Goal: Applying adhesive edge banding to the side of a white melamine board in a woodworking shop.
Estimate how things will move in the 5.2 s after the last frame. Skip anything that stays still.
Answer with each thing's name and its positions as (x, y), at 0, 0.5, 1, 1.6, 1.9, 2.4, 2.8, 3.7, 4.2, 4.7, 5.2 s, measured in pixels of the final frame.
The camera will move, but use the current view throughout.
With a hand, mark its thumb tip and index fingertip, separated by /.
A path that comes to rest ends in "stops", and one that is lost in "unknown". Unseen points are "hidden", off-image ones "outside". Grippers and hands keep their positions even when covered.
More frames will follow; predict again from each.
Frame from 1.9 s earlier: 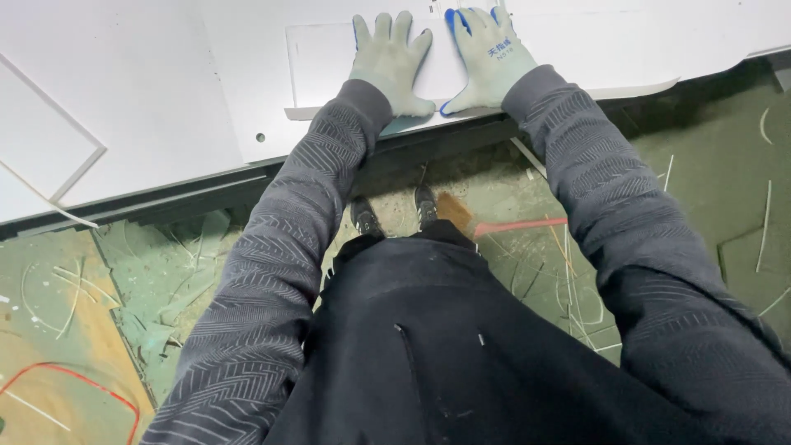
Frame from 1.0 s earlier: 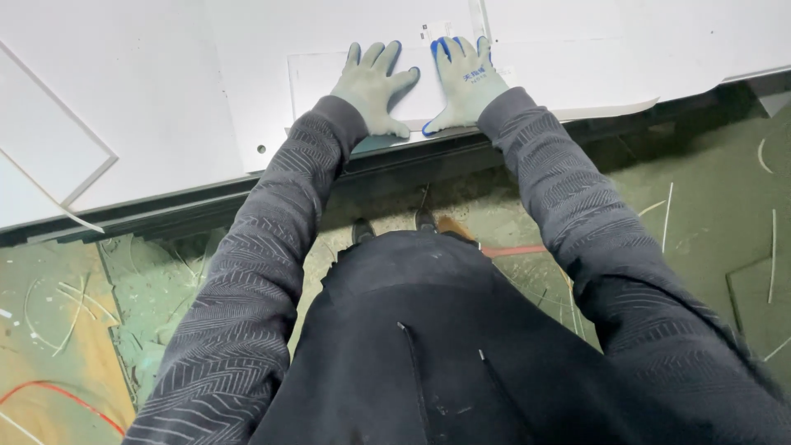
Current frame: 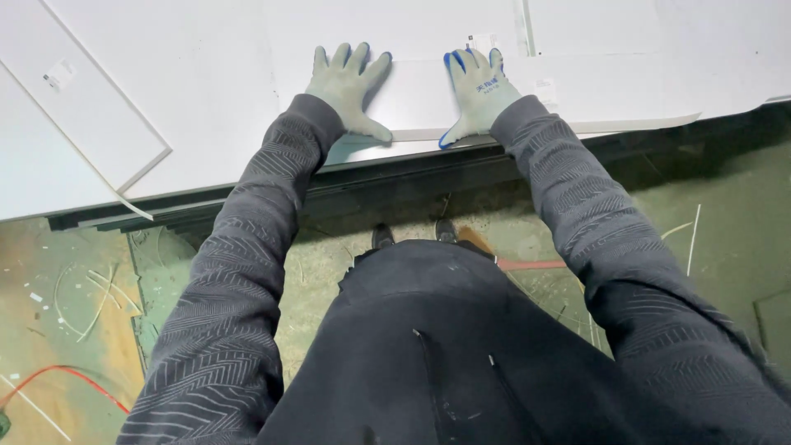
long white melamine board with edge banding: (497, 94) (496, 96) (488, 95) (482, 96) (480, 96) (482, 93) (478, 95) (482, 93) (481, 96) (485, 98) (494, 94)
left hand: (392, 139)/(388, 56) (389, 143)/(394, 73) (378, 133)/(372, 79) (359, 145)/(352, 81) (360, 146)/(358, 90) (349, 149)/(359, 91) (344, 153)/(360, 94) (343, 155)/(358, 101) (345, 158)/(358, 103) (382, 158)/(387, 82) (410, 160)/(409, 83)
right hand: (440, 149)/(451, 59) (437, 146)/(445, 55) (432, 147)/(442, 61) (388, 154)/(383, 61) (387, 154)/(383, 61) (371, 145)/(378, 60) (372, 153)/(378, 61) (371, 157)/(368, 65) (390, 156)/(377, 68) (417, 159)/(405, 59) (412, 156)/(414, 64)

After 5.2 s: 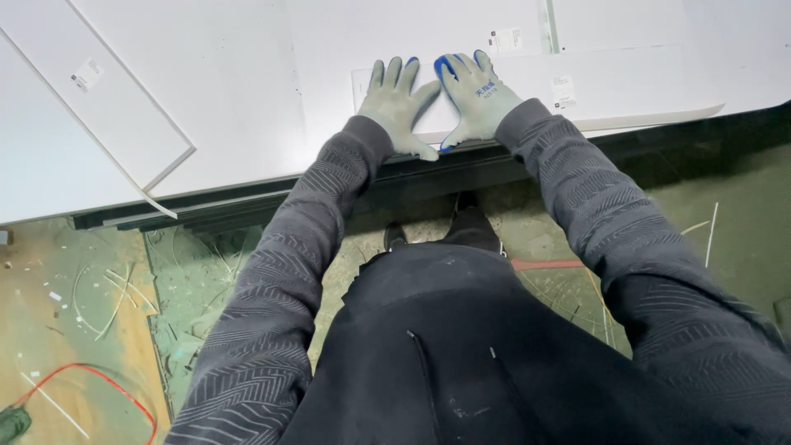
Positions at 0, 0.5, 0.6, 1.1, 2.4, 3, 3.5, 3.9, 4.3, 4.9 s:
long white melamine board with edge banding: (522, 93) (525, 89) (524, 91) (527, 88) (527, 93) (527, 91) (533, 89) (533, 88) (531, 85) (538, 89)
left hand: (435, 159)/(435, 82) (441, 150)/(447, 81) (456, 154)/(451, 78) (476, 150)/(477, 75) (547, 141)/(552, 61) (572, 139)/(580, 58) (600, 134)/(597, 50) (622, 138)/(635, 46) (632, 141)/(640, 49) (655, 133)/(665, 43)
right hand: (437, 155)/(440, 63) (463, 150)/(467, 57) (459, 151)/(463, 58) (488, 146)/(491, 54) (541, 143)/(557, 46) (580, 145)/(589, 43) (613, 139)/(615, 46) (626, 135)/(635, 45) (639, 137)/(659, 43) (647, 131)/(672, 42)

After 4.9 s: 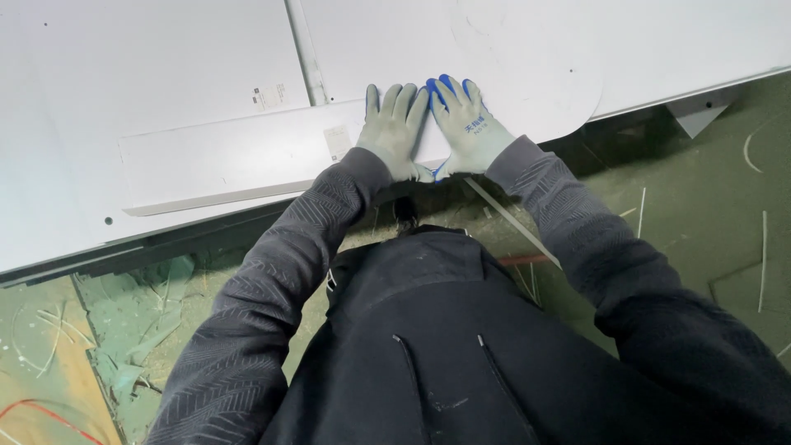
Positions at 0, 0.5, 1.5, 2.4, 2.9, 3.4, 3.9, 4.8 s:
left hand: (432, 178)/(420, 89) (450, 175)/(430, 90) (463, 178)/(442, 90) (453, 181)/(460, 152) (458, 173)/(457, 160) (465, 180)/(458, 159) (453, 185)/(457, 164) (438, 169)/(427, 160)
right hand: (422, 178)/(429, 87) (438, 176)/(436, 87) (447, 172)/(450, 84) (469, 179)/(480, 156) (462, 179)/(478, 162) (462, 169)/(477, 163) (465, 189)/(478, 153) (433, 169)/(447, 94)

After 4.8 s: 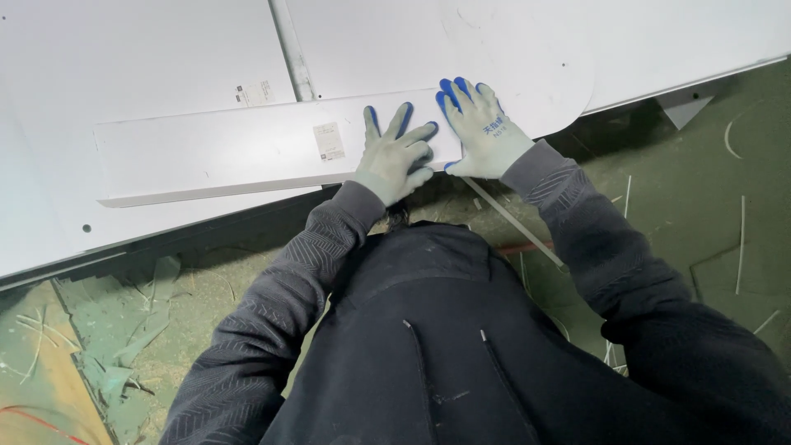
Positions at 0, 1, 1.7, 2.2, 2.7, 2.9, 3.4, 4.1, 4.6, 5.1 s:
left hand: (432, 171)/(421, 162) (407, 170)/(400, 140) (389, 177)/(388, 154) (360, 184)/(366, 151) (345, 182)/(349, 151) (342, 181)/(347, 149) (322, 184)/(331, 149) (268, 194)/(273, 139) (240, 196)/(237, 133) (230, 201)/(223, 140)
right hand: (428, 172)/(440, 94) (416, 169)/(409, 90) (403, 174)/(395, 95) (387, 176)/(371, 96) (363, 178)/(352, 98) (352, 182)/(339, 101) (329, 185)/(316, 102) (301, 190)/(285, 104) (277, 193)/(261, 106) (272, 194)/(241, 103)

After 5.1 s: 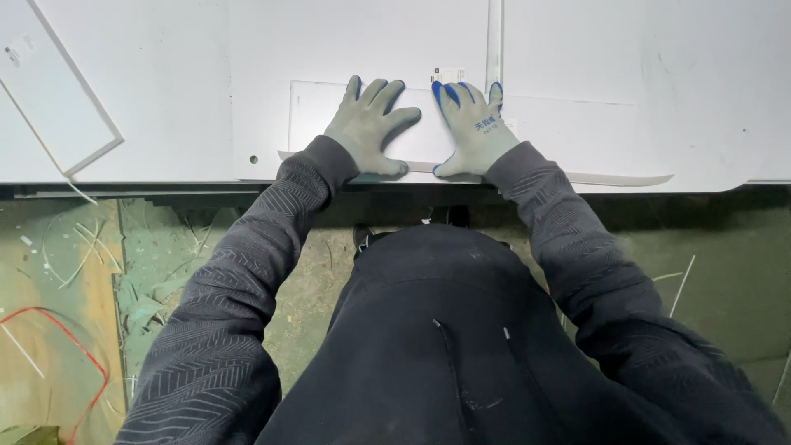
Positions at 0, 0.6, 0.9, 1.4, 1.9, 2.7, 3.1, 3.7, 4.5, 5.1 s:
long white melamine board with edge banding: (460, 130) (459, 129) (460, 131) (451, 129) (444, 135) (430, 131) (419, 139) (417, 135) (418, 137) (434, 133)
left hand: (405, 171)/(416, 114) (377, 171)/(385, 109) (363, 173)/(378, 110) (335, 171)/(346, 105) (316, 170)/(333, 110) (294, 173)/(324, 118) (291, 172)/(323, 113) (286, 171)/(322, 106) (280, 174)/(319, 120) (302, 177)/(328, 118)
right hand: (433, 175)/(440, 84) (418, 174)/(411, 87) (417, 176)/(412, 89) (395, 172)/(391, 88) (375, 171)/(371, 88) (344, 173)/(332, 87) (319, 171)/(315, 87) (316, 171)/(312, 87) (342, 176)/(335, 86) (362, 176)/(352, 89)

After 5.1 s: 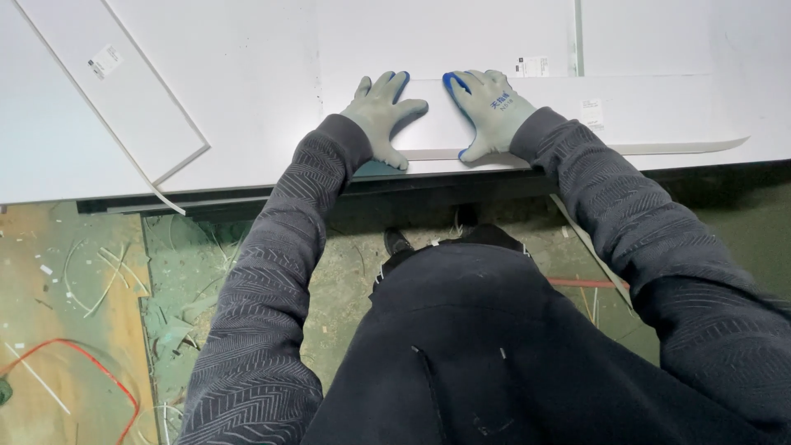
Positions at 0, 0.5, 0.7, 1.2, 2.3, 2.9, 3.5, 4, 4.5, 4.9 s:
long white melamine board with edge banding: (539, 114) (553, 114) (561, 115) (561, 110) (556, 112) (553, 110) stops
left hand: (400, 169)/(423, 109) (427, 166)/(445, 99) (479, 164)/(492, 92) (542, 164)/(547, 92) (628, 162)/(635, 89) (644, 159)/(671, 89) (665, 160)/(686, 90) (680, 154)/(695, 91) (694, 158)/(706, 82) (682, 158)/(702, 84)
right hand: (459, 164)/(448, 79) (493, 162)/(492, 75) (504, 163)/(498, 81) (548, 164)/(550, 83) (622, 165)/(645, 69) (659, 161)/(687, 68) (682, 160)/(704, 70) (686, 163)/(707, 70) (687, 156)/(712, 72) (686, 158)/(713, 73)

